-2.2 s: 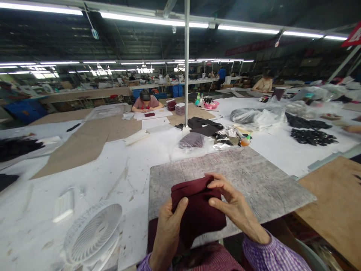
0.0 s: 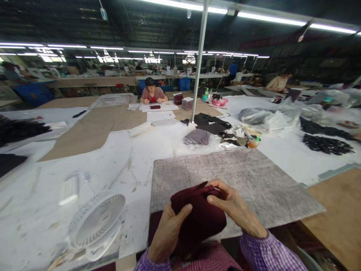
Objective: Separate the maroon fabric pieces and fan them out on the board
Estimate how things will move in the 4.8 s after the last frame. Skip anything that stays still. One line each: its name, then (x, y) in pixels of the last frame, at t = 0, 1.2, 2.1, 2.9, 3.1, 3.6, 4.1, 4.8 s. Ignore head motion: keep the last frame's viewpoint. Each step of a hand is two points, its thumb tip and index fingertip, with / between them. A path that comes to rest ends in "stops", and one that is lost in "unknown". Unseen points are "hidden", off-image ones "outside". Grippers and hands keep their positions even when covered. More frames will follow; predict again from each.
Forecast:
maroon fabric bunch: (199, 213) (200, 199) (172, 232) (169, 229) (170, 228) (174, 227) (177, 225) (177, 225)
left hand: (193, 204)/(194, 190) (191, 204)/(194, 204) (145, 259)/(150, 253) (147, 254)/(152, 250) (150, 241)/(153, 239) (163, 231)/(163, 228) (163, 232)/(163, 228) (163, 231)/(163, 224)
right hand: (207, 198)/(207, 191) (207, 183)/(205, 183) (168, 221)/(170, 220) (170, 216)/(173, 212) (170, 216)/(172, 212) (171, 214)/(173, 210) (187, 211)/(188, 208) (188, 213)/(189, 210)

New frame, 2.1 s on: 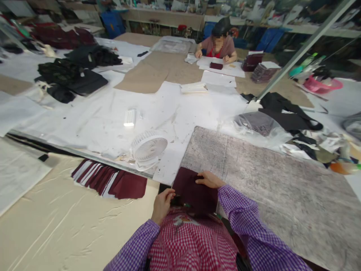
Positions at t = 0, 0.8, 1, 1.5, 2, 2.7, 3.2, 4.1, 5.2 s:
left hand: (171, 193)/(175, 192) (174, 192)/(178, 191) (178, 185)/(180, 185) (188, 185)/(189, 183) (188, 185)/(188, 183) (188, 185)/(190, 180) (189, 186)/(191, 182) (189, 186)/(191, 182) (191, 190)/(194, 181)
right hand: (196, 181)/(197, 181) (197, 178)/(199, 176) (197, 179)/(199, 176) (198, 178)/(200, 175) (214, 185)/(215, 182) (213, 186)/(215, 184) (215, 189)/(215, 182) (216, 191)/(212, 181) (204, 183)/(202, 176)

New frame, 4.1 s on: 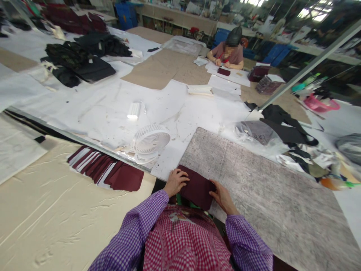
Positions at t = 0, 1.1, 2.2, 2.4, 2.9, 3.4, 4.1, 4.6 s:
maroon fabric bunch: (197, 187) (189, 182) stops
left hand: (187, 184)/(189, 181) (188, 188)/(193, 179) (117, 181)/(113, 179) (120, 178)/(114, 175) (123, 179)/(119, 177) (129, 187)/(126, 185) (126, 181)/(122, 180) (124, 174)/(120, 171)
right hand: (212, 192)/(209, 181) (202, 183)/(201, 175) (176, 178)/(181, 166) (174, 176)/(180, 164) (174, 177)/(179, 164) stops

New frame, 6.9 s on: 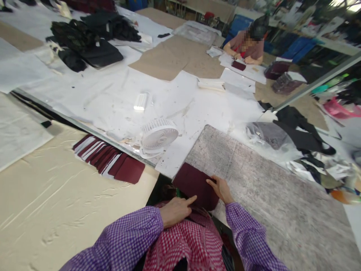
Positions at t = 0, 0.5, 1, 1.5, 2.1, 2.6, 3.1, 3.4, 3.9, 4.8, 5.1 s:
maroon fabric bunch: hidden hidden hidden hidden hidden (194, 205) (192, 197) (190, 209) hidden hidden hidden
left hand: (188, 213)/(187, 215) (189, 215)/(190, 215) (188, 215)/(189, 213) (186, 212)/(189, 213) (187, 211)/(190, 214) (186, 204)/(188, 198) (187, 196)/(189, 189) (184, 206)/(190, 204) (190, 217)/(196, 219) (189, 214)/(192, 214) (189, 214)/(191, 214)
right hand: (207, 179)/(209, 181) (207, 180)/(209, 182) (206, 180)/(209, 181) (230, 185)/(223, 184) (208, 186)/(206, 179) (203, 180)/(201, 171) (210, 193)/(203, 188) (216, 187)/(216, 187) (217, 190)/(218, 191) stops

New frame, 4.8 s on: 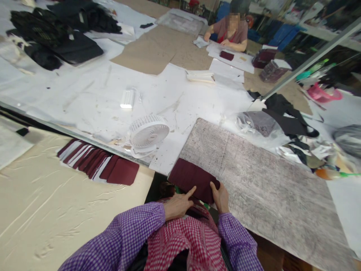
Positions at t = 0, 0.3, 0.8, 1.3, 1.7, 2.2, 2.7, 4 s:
maroon fabric bunch: hidden hidden hidden hidden hidden (197, 198) (245, 189) hidden
maroon fabric piece: (194, 181) (194, 180) (193, 179) (205, 179) stops
left hand: (186, 208)/(189, 208) (186, 208)/(189, 208) (186, 208)/(189, 208) (185, 206)/(190, 207) (183, 207)/(188, 208) (194, 189)/(196, 186) (219, 181)/(232, 168) unknown
right hand: (212, 181)/(213, 183) (212, 182)/(215, 182) (214, 181)/(219, 179) (191, 179)/(192, 167) (209, 183)/(213, 172) (224, 185)/(205, 180) (268, 183)/(258, 175) unknown

